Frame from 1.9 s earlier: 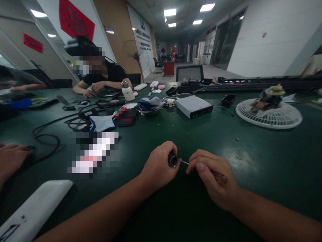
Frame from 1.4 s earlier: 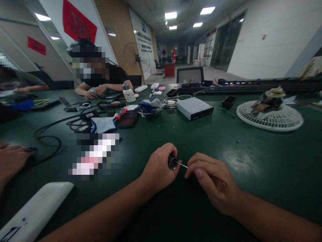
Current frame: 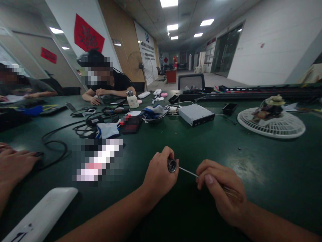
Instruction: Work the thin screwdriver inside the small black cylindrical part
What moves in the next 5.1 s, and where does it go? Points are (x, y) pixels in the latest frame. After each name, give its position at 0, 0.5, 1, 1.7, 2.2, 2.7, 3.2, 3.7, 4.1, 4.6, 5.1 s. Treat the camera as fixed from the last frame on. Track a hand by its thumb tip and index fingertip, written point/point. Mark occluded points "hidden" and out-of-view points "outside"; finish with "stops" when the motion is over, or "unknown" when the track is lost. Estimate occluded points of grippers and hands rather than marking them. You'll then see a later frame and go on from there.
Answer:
small black cylindrical part: (172, 165) (177, 171) (175, 168) (173, 164) (177, 165) (177, 165) (177, 163) (182, 169) (182, 174) (177, 160) (175, 167)
thin screwdriver with amber handle: (209, 182) (209, 185) (208, 160) (197, 167) (198, 165) (193, 171) (200, 158) (202, 158) (202, 159) (209, 166) (204, 176)
tiny round metal insert: hidden (189, 185) hidden hidden hidden hidden hidden (187, 167) (183, 163) (177, 160) hidden
left hand: (176, 162)/(174, 161) (181, 169)/(179, 167) (181, 166)/(178, 167) (173, 165)/(176, 165) (175, 170)/(180, 165) (176, 169)/(180, 165) (176, 169)/(180, 161) (184, 174)/(188, 168) (187, 178)/(192, 174) (180, 164)/(177, 156) (180, 167)/(185, 165)
right hand: (205, 177)/(201, 192) (198, 177)/(198, 195) (206, 152)/(201, 163) (189, 180)/(190, 182) (189, 171)/(187, 171) (194, 182)/(186, 180) (191, 170)/(191, 167) (193, 170)/(196, 167) (191, 172)/(195, 168) (210, 163)/(194, 164) (201, 170)/(190, 179)

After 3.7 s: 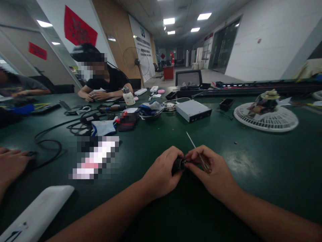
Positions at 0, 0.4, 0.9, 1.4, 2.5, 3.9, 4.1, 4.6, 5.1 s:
small black cylindrical part: (178, 165) (179, 169) (173, 156) (172, 162) (174, 163) stops
thin screwdriver with amber handle: (198, 153) (198, 154) (204, 160) (200, 169) (203, 172) (201, 175) (203, 180) (201, 176) (199, 178)
tiny round metal insert: (184, 162) (179, 159) (174, 155) hidden hidden hidden hidden hidden hidden
left hand: (181, 169)/(185, 163) (184, 173)/(188, 169) (176, 159)/(174, 151) (176, 163)/(181, 161) (181, 164)/(182, 162) stops
right hand: (189, 165)/(192, 161) (187, 167)/(191, 162) (206, 157)/(189, 159) (196, 164)/(185, 173) (197, 166)/(190, 178) (194, 173)/(189, 184) (195, 173)/(191, 186) (192, 175)/(188, 184) (190, 179)/(187, 187)

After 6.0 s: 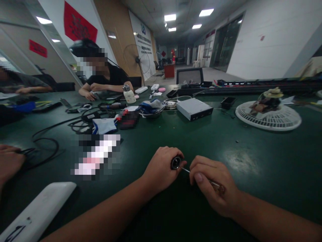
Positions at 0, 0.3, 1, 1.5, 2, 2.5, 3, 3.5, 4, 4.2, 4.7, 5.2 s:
right hand: (194, 175)/(193, 187) (194, 173)/(191, 182) (199, 180)/(196, 190) (198, 180)/(196, 192) (198, 174)/(195, 186) (207, 179)/(201, 191) (195, 179)/(192, 187) (198, 175)/(194, 185) (195, 179)/(193, 188) (196, 174)/(192, 183) (195, 178)/(194, 188) (195, 180)/(193, 190)

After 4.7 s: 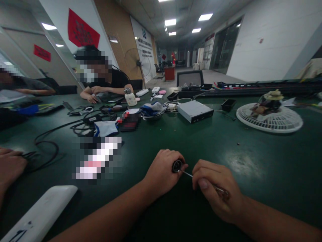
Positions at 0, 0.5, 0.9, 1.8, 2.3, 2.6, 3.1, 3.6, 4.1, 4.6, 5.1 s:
thin screwdriver with amber handle: (204, 183) (204, 186) (204, 181) (204, 185) (205, 183) (203, 182) (202, 185) (201, 184) (202, 182) (203, 176) (206, 183)
right hand: (198, 182)/(196, 192) (197, 184)/(196, 194) (198, 183)/(195, 192) (198, 185)/(194, 195) (199, 180)/(197, 191) (195, 182)/(193, 192) (193, 185)/(192, 192) (192, 183)/(191, 191) (194, 180)/(193, 190) (196, 174)/(194, 184) (199, 183)/(197, 193)

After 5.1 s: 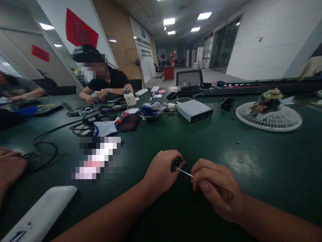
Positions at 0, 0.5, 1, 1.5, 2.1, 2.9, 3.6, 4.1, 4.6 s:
small black cylindrical part: (175, 164) (176, 165) (176, 164) (175, 165) (175, 163) (176, 163) (179, 165) (180, 170) (174, 162)
thin screwdriver with amber handle: (205, 182) (205, 179) (208, 174) hidden hidden (191, 169) (193, 167) (195, 168) (209, 177)
left hand: (183, 165)/(182, 164) (182, 165)/(183, 165) (182, 165)/(183, 164) (181, 164)/(182, 164) (176, 165)/(180, 163) (176, 167)/(180, 161) (182, 169)/(186, 164) (181, 175)/(186, 170) (182, 162)/(179, 158)
right hand: (199, 182)/(196, 192) (198, 175)/(200, 190) (204, 171)/(200, 181) (190, 171)/(191, 172) (190, 176)/(185, 175) (191, 172)/(183, 164) (194, 168)/(184, 167) (190, 170)/(189, 168) (202, 186)/(191, 174)

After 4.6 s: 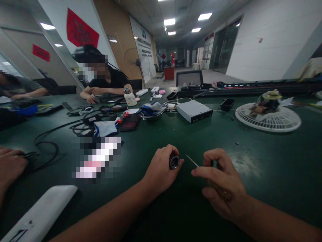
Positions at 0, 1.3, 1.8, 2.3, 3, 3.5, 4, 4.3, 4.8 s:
thin screwdriver with amber handle: (208, 176) (201, 174) (201, 175) (201, 180) (200, 175) (201, 180) stops
left hand: (181, 161)/(179, 158) (184, 163)/(181, 163) stops
right hand: (201, 185)/(190, 173) (194, 181)/(191, 181) (192, 182)/(190, 182) (192, 186)/(191, 187) (192, 182)/(191, 184) (192, 180)/(191, 185) (193, 178)/(191, 184) (192, 182)/(191, 187) (191, 180)/(190, 186)

